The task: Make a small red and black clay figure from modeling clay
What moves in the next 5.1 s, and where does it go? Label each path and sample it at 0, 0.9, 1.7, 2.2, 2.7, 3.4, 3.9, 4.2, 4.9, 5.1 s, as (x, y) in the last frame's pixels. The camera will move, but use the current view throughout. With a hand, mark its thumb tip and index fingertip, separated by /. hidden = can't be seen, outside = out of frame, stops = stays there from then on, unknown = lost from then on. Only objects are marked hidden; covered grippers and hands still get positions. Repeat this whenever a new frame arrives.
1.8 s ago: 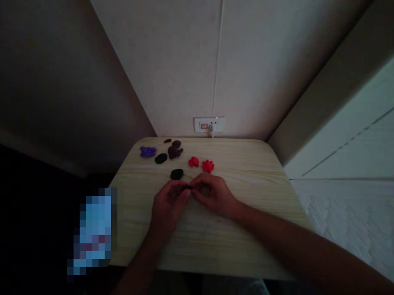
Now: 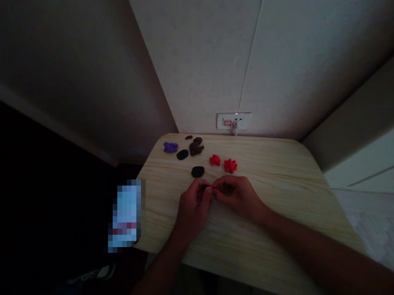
left hand: (212, 187)/(212, 189) (214, 187)/(211, 191) (213, 192)/(211, 194) (213, 193)/(208, 194) (211, 195)/(208, 197) (215, 192)/(207, 187) (213, 191)/(213, 184) (212, 189)/(212, 184) (211, 189)/(207, 182) (213, 192)/(209, 188)

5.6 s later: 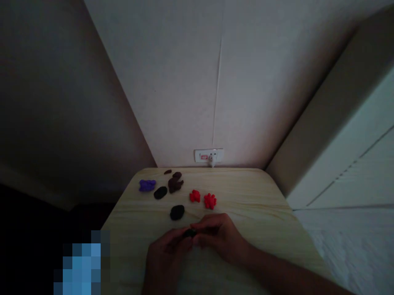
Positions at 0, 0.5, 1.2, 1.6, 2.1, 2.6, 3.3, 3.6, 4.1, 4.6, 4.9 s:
small black clay piece: (190, 234) (192, 226) (195, 239) (193, 239) (192, 228) (191, 232) (191, 240) (192, 231) (193, 238) (184, 236) (181, 237)
left hand: (193, 236)/(194, 230) (191, 232)/(190, 224) (192, 233)/(196, 238) (188, 230)/(194, 238) (193, 232)/(191, 228) (193, 234)/(191, 229) (191, 233)/(190, 231) (193, 233)/(189, 229) (194, 234)/(193, 235) (191, 233)/(184, 232) (190, 233)/(181, 228)
right hand: (192, 244)/(191, 234) (190, 240)/(192, 229) (194, 239)/(196, 239) (192, 238)/(195, 236) (194, 233)/(189, 226) (195, 239)/(191, 232) (194, 245)/(190, 244) (193, 239)/(189, 231) (199, 242)/(195, 239) (198, 244)/(194, 243) (199, 241)/(194, 241)

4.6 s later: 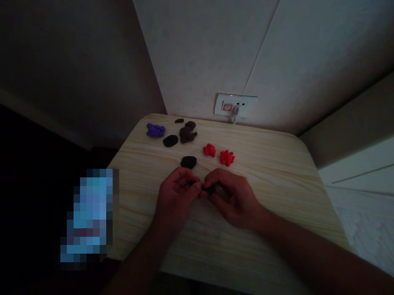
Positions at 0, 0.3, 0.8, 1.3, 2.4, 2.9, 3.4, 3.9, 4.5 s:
small black clay piece: (195, 184) (191, 184) (198, 180) (190, 171) (195, 178) (214, 186) (216, 191) stops
small black clay scrap: (210, 189) (210, 192) (217, 182) (217, 177) (191, 153) stops
left hand: (202, 183)/(194, 180) (202, 182)/(191, 176) (208, 185)/(202, 176) (197, 174)/(189, 161) (199, 179)/(206, 182) (214, 192)/(209, 175) (213, 194)/(213, 190) (212, 192)/(211, 193) (215, 194)/(213, 188)
right hand: (209, 194)/(205, 192) (211, 191)/(206, 190) (209, 187)/(207, 185) (213, 183)/(217, 174) (203, 163)/(195, 158) (218, 190)/(217, 188) (217, 198)/(213, 191) (220, 197)/(215, 188) (219, 199)/(214, 185)

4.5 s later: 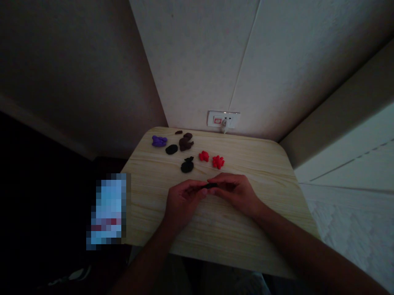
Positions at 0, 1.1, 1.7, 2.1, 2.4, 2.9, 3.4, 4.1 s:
small black clay piece: (210, 186) (211, 185) (217, 176) (219, 173) (216, 176) stops
left hand: (208, 190)/(206, 186) (209, 188)/(207, 187) (216, 180)/(215, 174) (219, 177)/(220, 172) (218, 179)/(219, 175) (219, 180)/(221, 178) (218, 181)/(216, 176) (217, 179)/(216, 177)
right hand: (210, 193)/(207, 183) (211, 190)/(211, 182) (217, 182)/(217, 175) (220, 179)/(222, 174) (220, 177)/(220, 174) (220, 179)/(221, 177) (220, 176)/(219, 180) (218, 181)/(218, 177)

